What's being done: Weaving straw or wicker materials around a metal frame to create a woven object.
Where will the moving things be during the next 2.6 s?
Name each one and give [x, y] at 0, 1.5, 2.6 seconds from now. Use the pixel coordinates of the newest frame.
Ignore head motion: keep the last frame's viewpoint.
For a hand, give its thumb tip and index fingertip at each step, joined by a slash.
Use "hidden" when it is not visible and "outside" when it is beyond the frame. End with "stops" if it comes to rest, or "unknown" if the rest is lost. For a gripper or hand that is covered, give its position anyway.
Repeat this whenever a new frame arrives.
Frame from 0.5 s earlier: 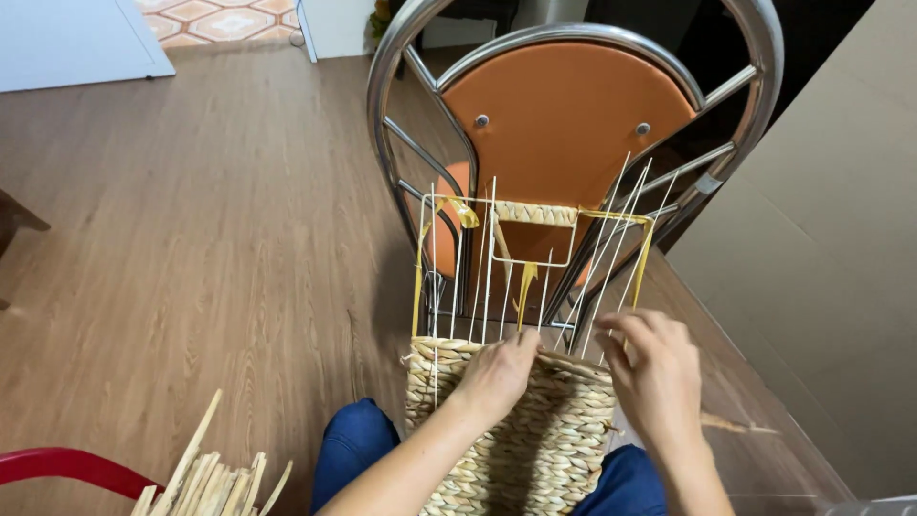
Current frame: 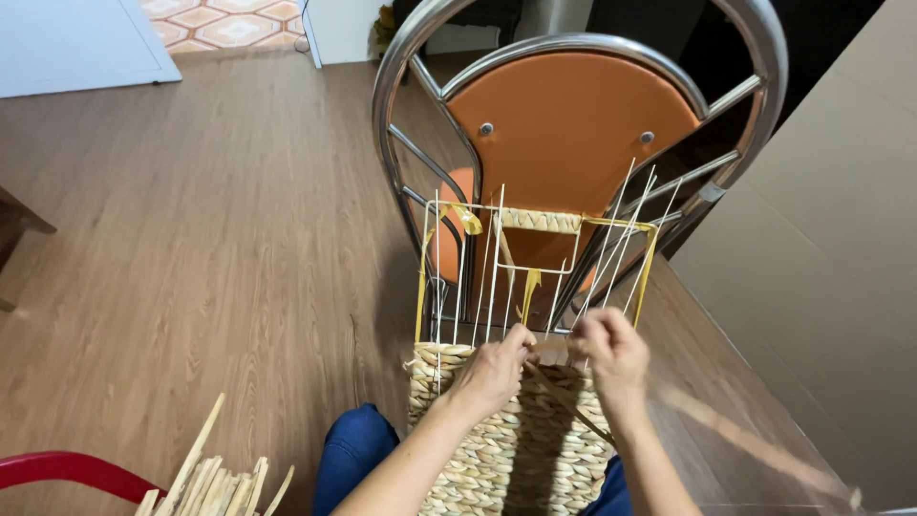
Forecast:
long pale straw strip: [196, 449] [196, 449] [362, 354]
light straw weaving strand: [702, 413] [579, 373] [583, 374]
left hand: [520, 345]/[525, 348] [323, 386]/[318, 371] [353, 371]/[360, 367]
right hand: [580, 329]/[572, 327] [582, 380]/[598, 384] [587, 383]/[598, 387]

